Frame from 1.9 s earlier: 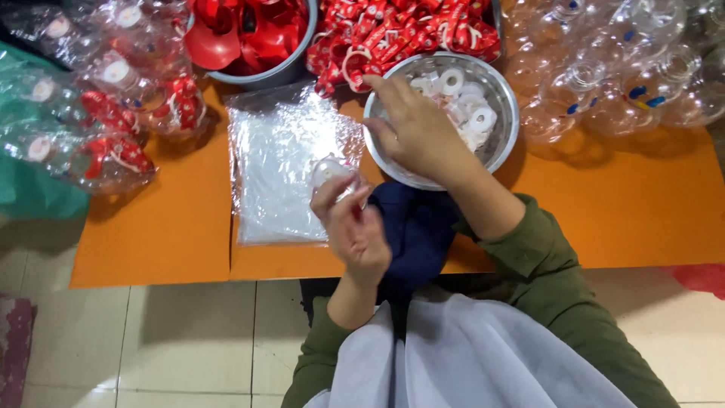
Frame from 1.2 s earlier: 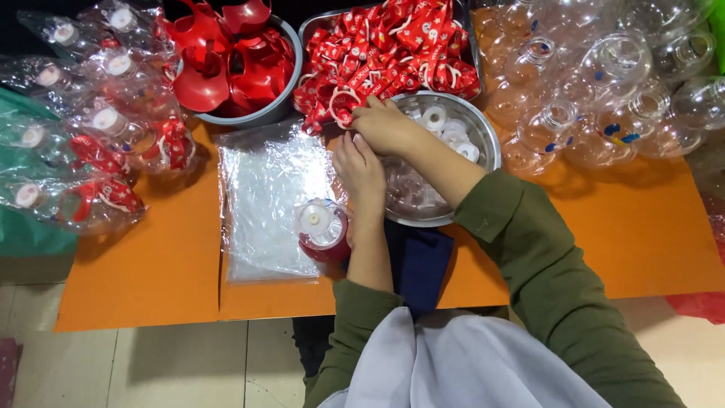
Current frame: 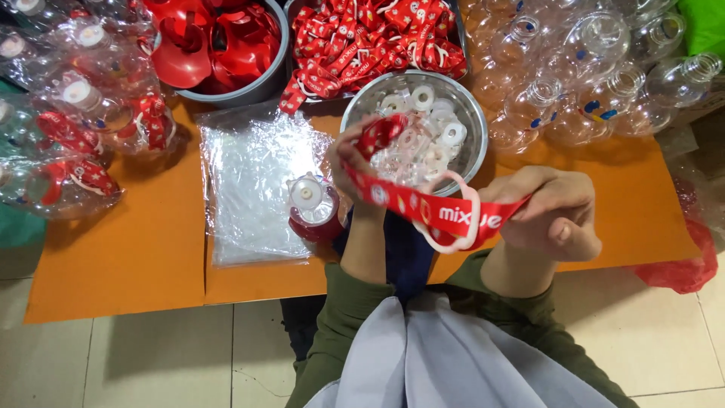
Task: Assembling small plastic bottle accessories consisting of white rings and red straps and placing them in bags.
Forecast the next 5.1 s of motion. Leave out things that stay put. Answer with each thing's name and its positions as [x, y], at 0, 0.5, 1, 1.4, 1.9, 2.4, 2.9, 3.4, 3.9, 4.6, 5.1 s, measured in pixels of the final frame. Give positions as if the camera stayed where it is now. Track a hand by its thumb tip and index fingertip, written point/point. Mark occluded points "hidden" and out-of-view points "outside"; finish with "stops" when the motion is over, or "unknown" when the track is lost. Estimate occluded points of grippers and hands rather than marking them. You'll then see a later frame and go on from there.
red printed strap with white ring: [425, 206] [440, 216] [411, 250] [406, 247] [401, 257] [387, 257] [401, 249] [395, 246] [421, 197] [403, 214] [416, 188]
left hand: [344, 152]/[359, 134] [420, 237]/[431, 193] [406, 254]/[396, 221] [392, 240]/[384, 220] [372, 255]/[372, 253] [359, 241]/[352, 244] [393, 250]/[396, 230] [396, 231]/[381, 220] [423, 260]/[424, 251] [363, 341]/[371, 305] [405, 309]/[398, 254]
right hand: [554, 229]/[519, 224] [512, 186]/[488, 188] [471, 209]/[449, 195] [459, 217]/[434, 195] [432, 211]/[433, 184] [411, 229]/[411, 218] [407, 229]/[405, 207] [397, 226]/[397, 202] [439, 138]/[434, 124] [440, 105]/[432, 99] [454, 104]/[451, 94]

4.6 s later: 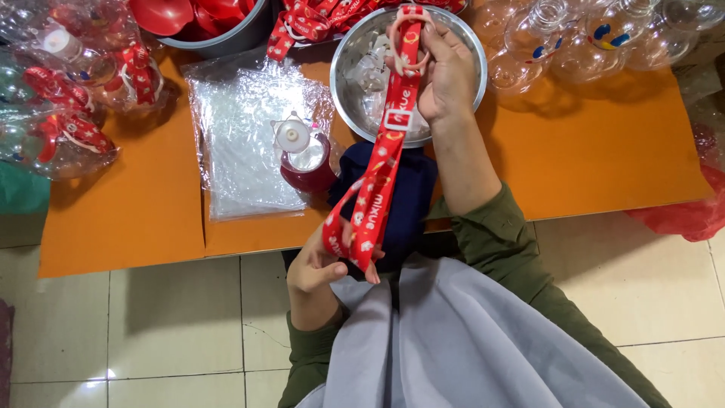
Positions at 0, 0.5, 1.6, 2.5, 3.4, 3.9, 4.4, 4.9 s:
red printed strap with white ring: [387, 147] [402, 121] [374, 187] [376, 170] [382, 198] [406, 189] [419, 189] [406, 180]
left hand: [346, 270]/[355, 237] [392, 245]/[387, 196] [377, 223]/[376, 164] [384, 187]/[393, 184] [331, 187]/[373, 166] [386, 189]/[396, 166] [409, 215]/[401, 181] [382, 188]/[395, 184]
right hand: [426, 29]/[419, 25] [440, 24]/[438, 14] [390, 178]/[378, 174] [376, 172]/[373, 144] [374, 183]/[371, 187] [413, 150]/[396, 139] [417, 149]/[410, 135] [412, 140]/[411, 114]

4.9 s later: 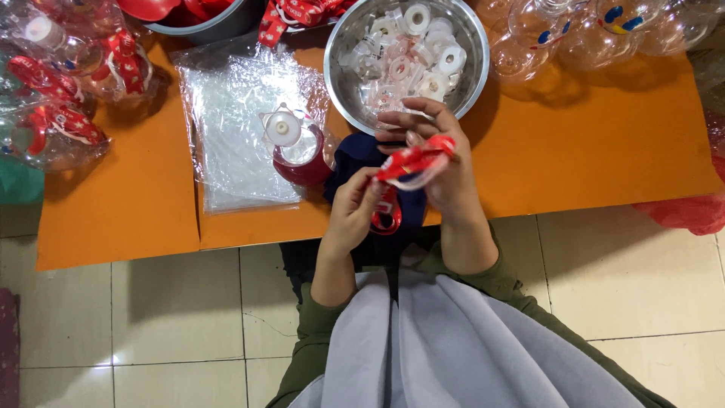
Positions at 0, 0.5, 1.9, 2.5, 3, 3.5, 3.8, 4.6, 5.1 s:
red printed strap with white ring: [402, 173] [392, 167] [401, 161] [381, 185] [372, 184] [383, 192] [376, 188] [376, 183] [381, 189]
left hand: [378, 181]/[391, 177] [363, 173]/[392, 178] [392, 185]/[399, 171] [345, 160]/[382, 153] [342, 174]/[351, 150] [357, 184]/[372, 155] [345, 181]/[363, 157] [353, 181]/[363, 153] [367, 174]/[350, 135]
right hand: [409, 132]/[408, 104] [407, 147]/[405, 132] [434, 120]/[425, 113] [383, 169]/[378, 148] [385, 168]/[382, 124] [382, 185]/[381, 141] [387, 170]/[387, 158] [382, 165]/[376, 148] [381, 168]/[380, 133]

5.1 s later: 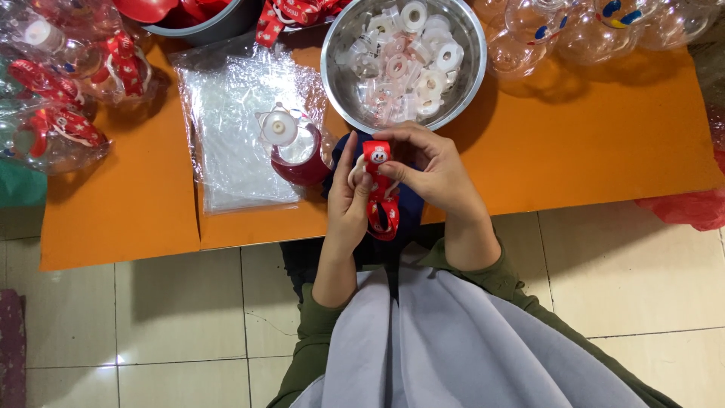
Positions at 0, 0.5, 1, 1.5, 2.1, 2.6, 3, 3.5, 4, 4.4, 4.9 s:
red printed strap with white ring: [378, 187] [384, 182] [376, 139] [377, 125] [368, 157] [350, 159] [377, 162] [378, 178] [385, 187] [383, 176] [380, 180]
left hand: [364, 172]/[347, 133] [386, 182]/[367, 134] [387, 186]/[397, 181] [383, 187]/[394, 185] [374, 182]/[384, 168] [341, 175]/[366, 168] [367, 178]/[387, 191] [372, 184]/[370, 156] [381, 200]/[380, 182] [379, 195]/[355, 162] [380, 196]/[359, 175]
right hand: [378, 166]/[377, 131] [375, 155]/[378, 146] [373, 79]/[370, 66] [390, 53]/[386, 39] [371, 113]/[370, 111] [377, 166]/[357, 165] [377, 170]/[380, 160] [375, 163]/[366, 163] [378, 194]/[372, 167] [375, 174]/[381, 147] [373, 176]/[387, 150]

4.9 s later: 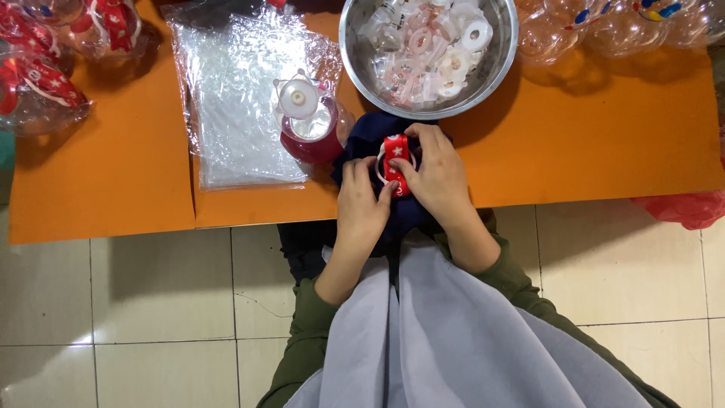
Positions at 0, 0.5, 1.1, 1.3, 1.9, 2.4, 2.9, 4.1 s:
clear snowman bottle with red cape and white lid: [312, 125] [312, 125] [304, 120] [311, 112] [307, 101] stops
clear plastic bag: hidden hidden [234, 100] [232, 97] [175, 87] [309, 128] [343, 154] [353, 159]
left hand: [395, 182]/[374, 159] [260, 148]/[255, 143] [263, 140]/[255, 130] [241, 141]/[240, 128] [215, 166]/[201, 143] [275, 181]/[282, 168] [306, 200]/[213, 162] [257, 176]/[272, 174]
right hand: [390, 161]/[408, 133] [342, 146]/[348, 110] [300, 142]/[322, 80] [306, 133]/[333, 77] [313, 128]/[331, 70] [447, 135]/[445, 59] [439, 140]/[417, 125] [419, 141]/[417, 140]

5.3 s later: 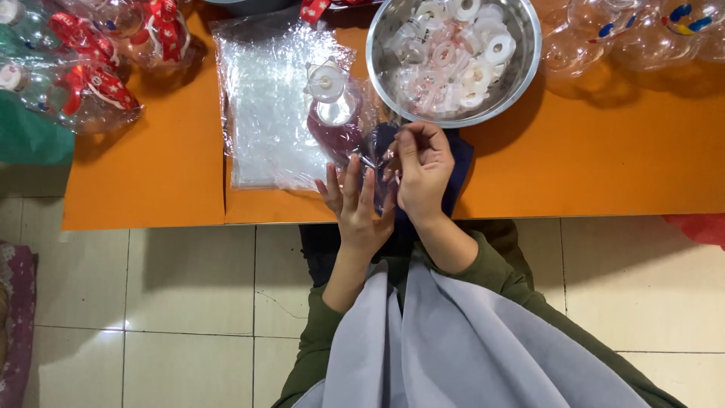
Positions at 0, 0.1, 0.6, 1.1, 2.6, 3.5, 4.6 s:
clear snowman bottle with red cape and white lid: [338, 111] [338, 111] [338, 111] [338, 111] [335, 121] [408, 121] [373, 137]
clear plastic bag: [360, 147] [356, 148] [337, 163] [306, 157] [258, 156] [283, 146] [316, 135]
left hand: [392, 186]/[373, 167] [378, 183]/[373, 165] [352, 198]/[347, 177] [308, 226]/[316, 195] [231, 225]/[234, 199] [278, 184]/[280, 159] [313, 173]/[303, 139]
right hand: [409, 132]/[411, 130] [394, 139]/[398, 139] [390, 162]/[382, 151] [361, 192]/[346, 186] [328, 119]/[318, 101] [477, 119]/[499, 103] [427, 151]/[447, 137]

